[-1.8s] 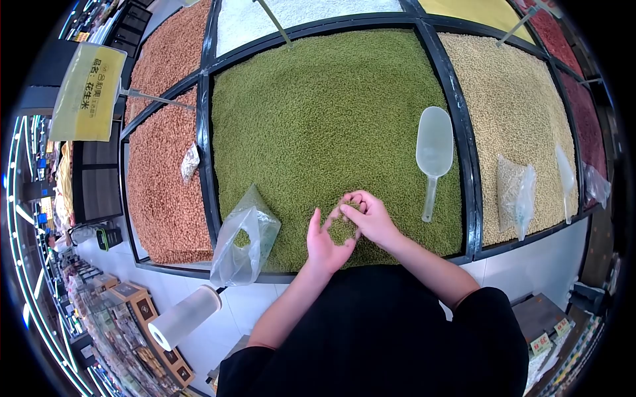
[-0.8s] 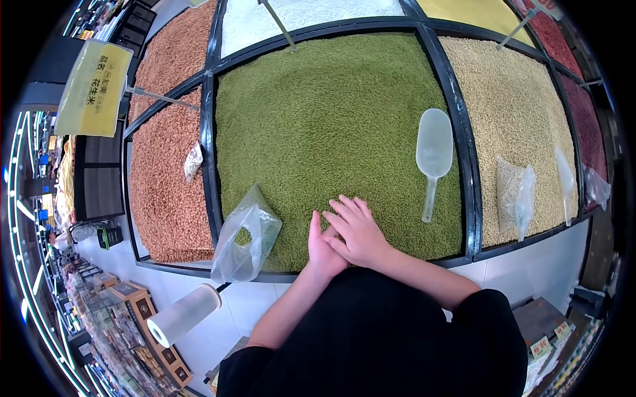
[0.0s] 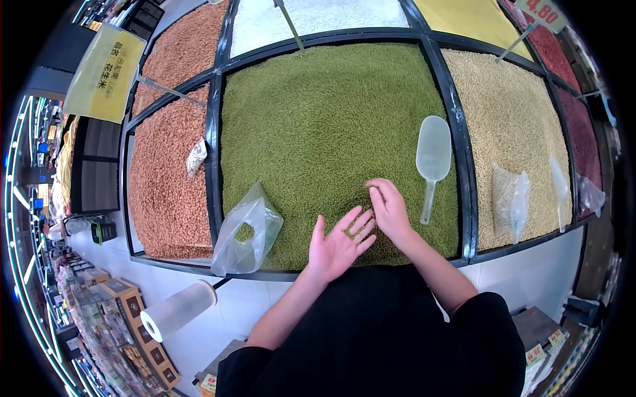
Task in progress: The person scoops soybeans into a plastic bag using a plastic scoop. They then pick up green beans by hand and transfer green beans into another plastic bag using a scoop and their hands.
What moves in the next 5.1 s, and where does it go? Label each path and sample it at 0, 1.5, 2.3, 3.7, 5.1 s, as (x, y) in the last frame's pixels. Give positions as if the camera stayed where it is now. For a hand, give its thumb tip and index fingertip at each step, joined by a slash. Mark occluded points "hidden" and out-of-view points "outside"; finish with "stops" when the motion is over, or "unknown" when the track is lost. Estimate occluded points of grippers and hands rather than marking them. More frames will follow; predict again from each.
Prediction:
left hand: (320, 215)/(361, 207) (374, 255)/(360, 216) (364, 254)/(354, 219) (340, 242)/(342, 230) (248, 248)/(245, 238)
right hand: (373, 191)/(369, 186) (369, 215)/(342, 218) (366, 223)/(349, 227) (346, 231)/(350, 220) (248, 245)/(239, 224)

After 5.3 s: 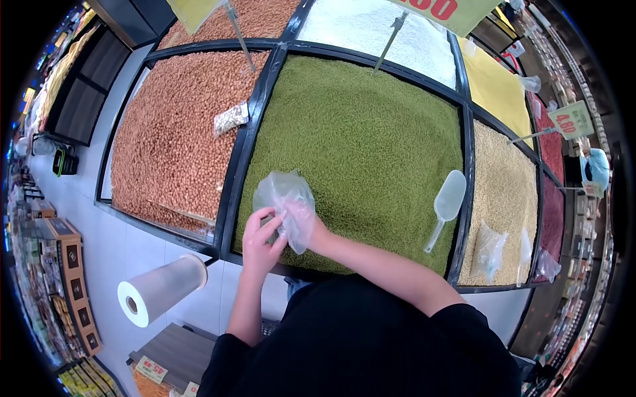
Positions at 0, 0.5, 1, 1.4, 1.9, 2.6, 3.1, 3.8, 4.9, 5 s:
clear plastic bag: (286, 208) (294, 195) (385, 236) (390, 233) (379, 223) (386, 203) (385, 204) (385, 202) (391, 193) (392, 190)
left hand: (284, 231)/(282, 216) (228, 210)/(234, 193) (312, 182)/(362, 191) (349, 196)/(391, 209) (350, 210)/(381, 215) (349, 186)/(388, 186) (354, 184)/(392, 188) (371, 190)/(396, 197) (382, 194)/(396, 196) (382, 192)/(396, 194)
right hand: (279, 219)/(275, 207) (286, 216)/(284, 207) (370, 246)/(357, 230) (432, 188)/(417, 179) (412, 177)/(397, 175) (410, 154)/(393, 153) (405, 156)/(388, 153) (406, 160)/(392, 158) (413, 145)/(396, 142) (416, 145)/(398, 142)

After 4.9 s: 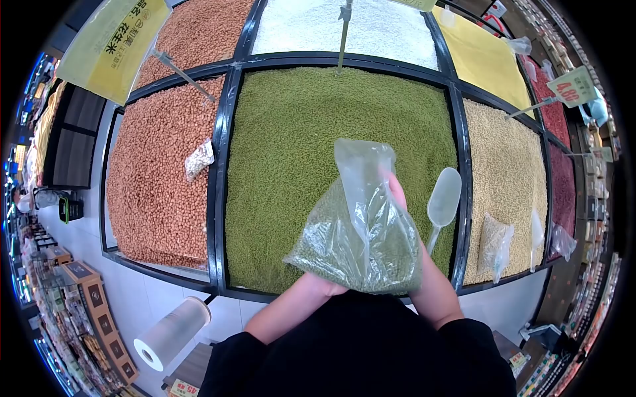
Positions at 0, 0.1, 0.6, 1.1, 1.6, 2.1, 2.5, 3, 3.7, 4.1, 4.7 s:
clear plastic bag: (360, 228) (360, 226) (360, 231) (361, 233) (362, 238) (362, 247) (354, 257) (354, 267) (367, 254) (368, 245) (360, 236)
left hand: (350, 231)/(367, 228) (350, 229)/(368, 227) (349, 230)/(369, 228) (352, 232)/(372, 229) (351, 238)/(374, 233) (349, 243)/(373, 234) (340, 254)/(364, 245) (331, 258)/(364, 254) (328, 232)/(384, 232) (330, 226)/(386, 225) (327, 220)/(384, 218)

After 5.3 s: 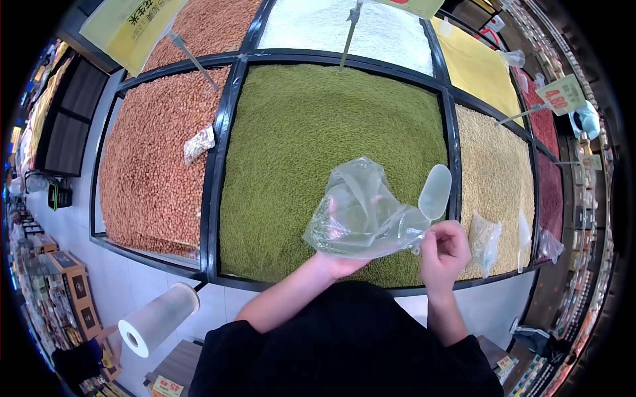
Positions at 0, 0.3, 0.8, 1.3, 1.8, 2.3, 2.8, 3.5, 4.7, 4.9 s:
clear plastic bag: (363, 213) (363, 215) (375, 210) (360, 200) (368, 204) (396, 215) (405, 211) (425, 208) (411, 248) (394, 247)
left hand: (337, 196)/(382, 198) (345, 195)/(387, 198) (340, 199)/(379, 201) (339, 200)/(377, 200) (352, 206)/(384, 205) (356, 208)/(388, 207) (348, 223)/(374, 213) (323, 252)/(333, 250) (370, 249)/(381, 237) (374, 257)/(373, 235)
right hand: (426, 234)/(431, 230) (415, 255)/(428, 249) (317, 251)/(313, 234) (349, 246)/(356, 236) (376, 245)/(381, 237) (439, 213)/(442, 210) (462, 183)/(464, 180) (488, 177)/(492, 169) (466, 269)/(466, 266) (436, 274)/(437, 268)

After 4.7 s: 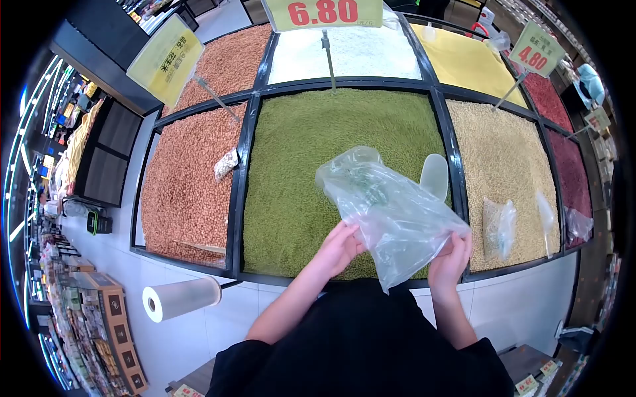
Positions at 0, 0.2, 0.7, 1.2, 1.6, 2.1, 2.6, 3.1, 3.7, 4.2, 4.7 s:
clear plastic bag: (393, 216) (385, 224) (317, 194) (274, 228) (303, 240) (306, 238) (304, 241) (309, 240) (313, 239) (318, 235) (319, 240)
translucent plastic scoop: (433, 183) (433, 183) (433, 183) (433, 183) (433, 183) (433, 183) (433, 190) (434, 200) (418, 193) (392, 218) (360, 255)
left hand: (354, 221)/(368, 214) (360, 230)/(361, 213) (293, 224)/(295, 215) (267, 254)/(264, 248) (291, 269)/(296, 258) (331, 263)/(312, 261) (311, 255)/(309, 262) (291, 245)/(292, 252) (296, 244)/(297, 250) (306, 241)/(306, 249) (332, 253)/(326, 261)
right hand: (456, 232)/(454, 229) (437, 252)/(437, 245) (411, 221)/(402, 226) (356, 239)/(352, 245) (362, 246)/(360, 251) (434, 214)/(440, 212) (427, 209)/(433, 215) (427, 219)/(432, 222) (410, 214)/(414, 218) (411, 242)/(410, 244) (373, 267)/(377, 265)

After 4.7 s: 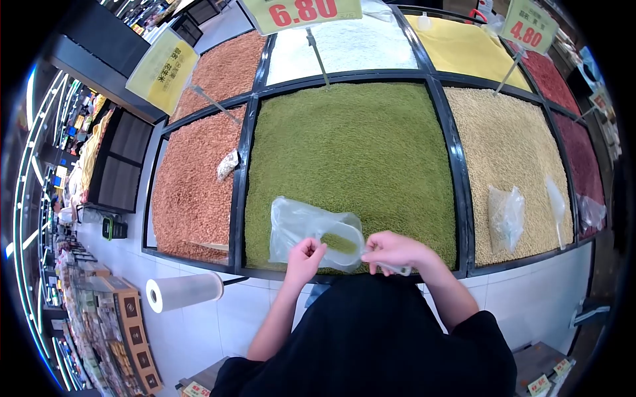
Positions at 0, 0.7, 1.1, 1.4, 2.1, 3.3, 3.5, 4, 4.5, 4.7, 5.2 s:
clear plastic bag: (310, 232) (301, 235) (308, 232) (308, 232) (311, 231) (287, 230) stops
translucent plastic scoop: (348, 246) (327, 242) (406, 196) (427, 187) (381, 188) (332, 215) stops
left hand: (324, 245)/(318, 253) (304, 244)/(302, 250) (308, 237)/(304, 243) (311, 243)/(307, 249) (306, 236)/(307, 239) (346, 231)/(347, 223) (344, 227)/(344, 220) (343, 222)/(341, 213) (355, 235)/(352, 230) (352, 230)/(350, 224) (342, 220)/(341, 213)
right hand: (363, 259)/(369, 257) (352, 261)/(356, 248) (408, 229)/(414, 228) (420, 210)/(424, 213) (387, 220)/(388, 221) (355, 261)/(360, 255) (354, 261)/(359, 255) (354, 260)/(360, 254) stops

